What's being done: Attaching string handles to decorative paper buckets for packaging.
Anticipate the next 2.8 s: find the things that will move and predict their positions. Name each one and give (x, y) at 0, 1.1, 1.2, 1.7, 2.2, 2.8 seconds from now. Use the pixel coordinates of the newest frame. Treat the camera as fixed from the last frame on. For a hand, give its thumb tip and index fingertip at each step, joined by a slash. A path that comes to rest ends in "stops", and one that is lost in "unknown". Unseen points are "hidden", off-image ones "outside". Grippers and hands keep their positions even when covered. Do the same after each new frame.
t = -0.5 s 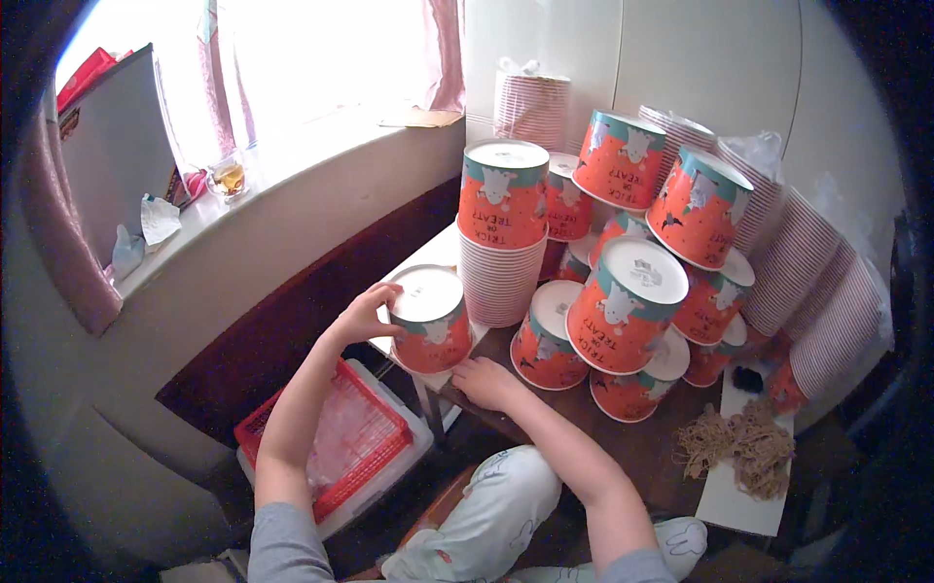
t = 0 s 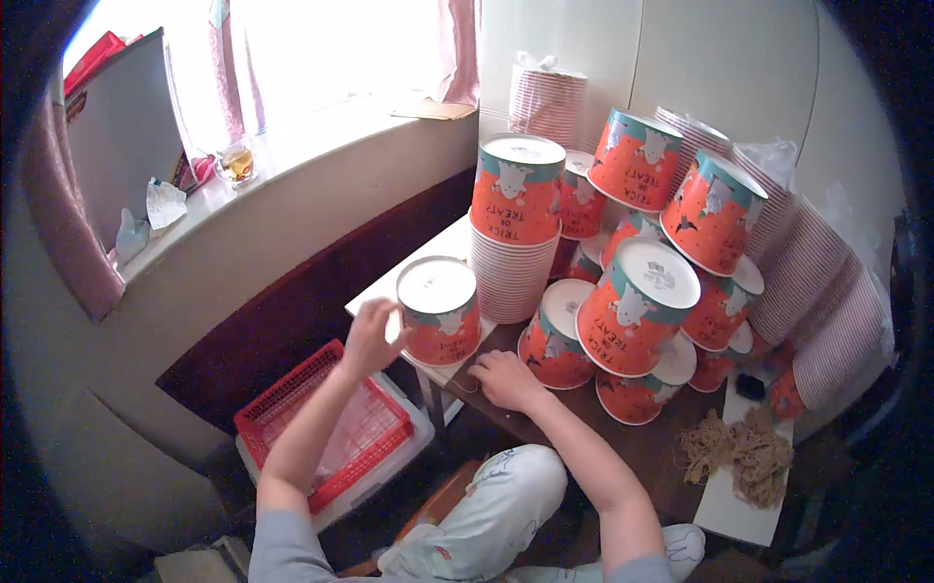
twine string handle: (461, 383) (447, 371) (442, 372) (447, 383) hidden hidden
left hand: (404, 330)/(398, 307) (412, 377)/(410, 363) (405, 362)/(397, 351) (408, 350)/(401, 321) (511, 335)/(517, 301) (614, 319)/(619, 303)
right hand: (485, 383)/(478, 374) (487, 377)/(487, 364) (479, 382)/(475, 367) (481, 399)/(475, 384) (575, 465)/(574, 453) (637, 467)/(636, 461)

